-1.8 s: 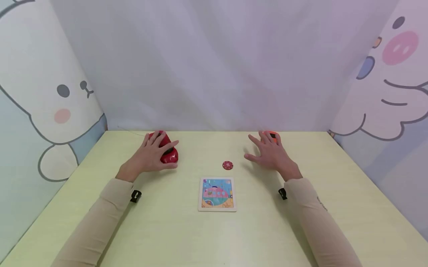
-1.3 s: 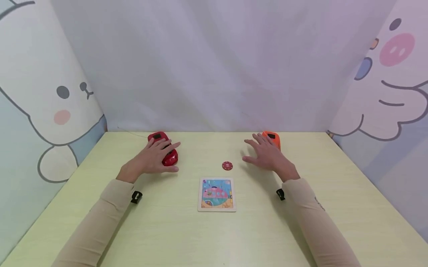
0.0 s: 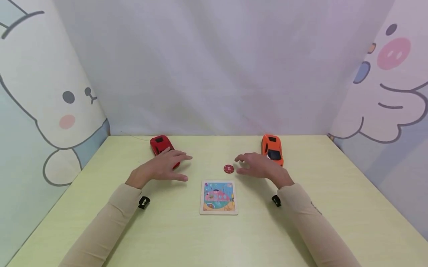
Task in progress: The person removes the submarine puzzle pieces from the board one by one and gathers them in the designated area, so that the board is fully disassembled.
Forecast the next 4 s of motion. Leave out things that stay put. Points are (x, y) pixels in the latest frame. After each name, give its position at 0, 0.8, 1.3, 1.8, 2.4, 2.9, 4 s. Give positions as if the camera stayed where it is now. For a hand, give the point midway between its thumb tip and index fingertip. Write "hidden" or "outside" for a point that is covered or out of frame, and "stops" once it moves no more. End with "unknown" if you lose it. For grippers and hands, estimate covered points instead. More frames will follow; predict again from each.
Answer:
left hand: (188, 170) (193, 178) (194, 182) (198, 187) (203, 191) stops
right hand: (237, 169) (232, 174) (228, 176) (221, 175) (218, 178) (216, 181) (211, 188)

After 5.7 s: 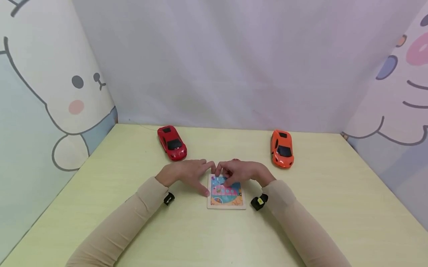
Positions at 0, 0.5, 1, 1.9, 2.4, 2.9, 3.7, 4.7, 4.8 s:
blue corner puzzle piece: (216, 181) (216, 181) (216, 181) (216, 181) (216, 181) (216, 180) (215, 180) (224, 177) (225, 176)
right hand: (221, 185) (219, 184) (218, 183) (218, 184) (218, 183) (219, 183) (217, 181) (225, 175) (227, 173)

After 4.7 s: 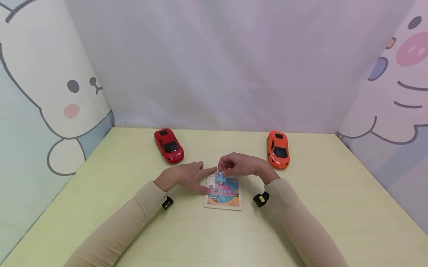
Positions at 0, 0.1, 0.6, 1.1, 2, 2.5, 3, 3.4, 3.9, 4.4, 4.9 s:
blue corner puzzle piece: (221, 178) (223, 177) (229, 172) (238, 167) (250, 176) (252, 178) stops
right hand: (222, 176) (224, 174) (231, 169) (240, 165) (252, 173) stops

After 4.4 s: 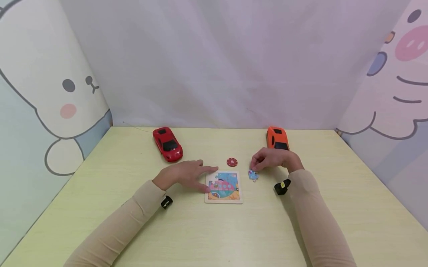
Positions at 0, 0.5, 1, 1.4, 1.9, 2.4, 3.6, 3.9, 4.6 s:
right hand: (254, 171) (253, 171) (253, 172) (252, 171) (253, 171) (253, 170) (249, 169) (246, 168) (241, 167)

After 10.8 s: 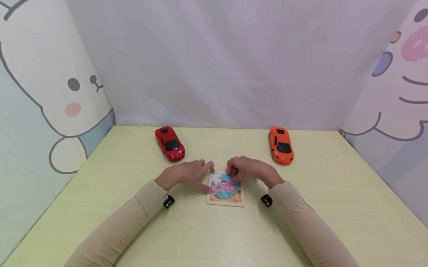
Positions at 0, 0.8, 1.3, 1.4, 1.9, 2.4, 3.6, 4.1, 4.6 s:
light blue edge puzzle piece: (226, 178) (225, 178) (226, 177) (226, 176) (226, 177) (225, 176) (225, 176) (227, 175) (238, 170)
right hand: (230, 181) (231, 181) (231, 180) (231, 181) (231, 180) (228, 178) (228, 176) (229, 175) (242, 169)

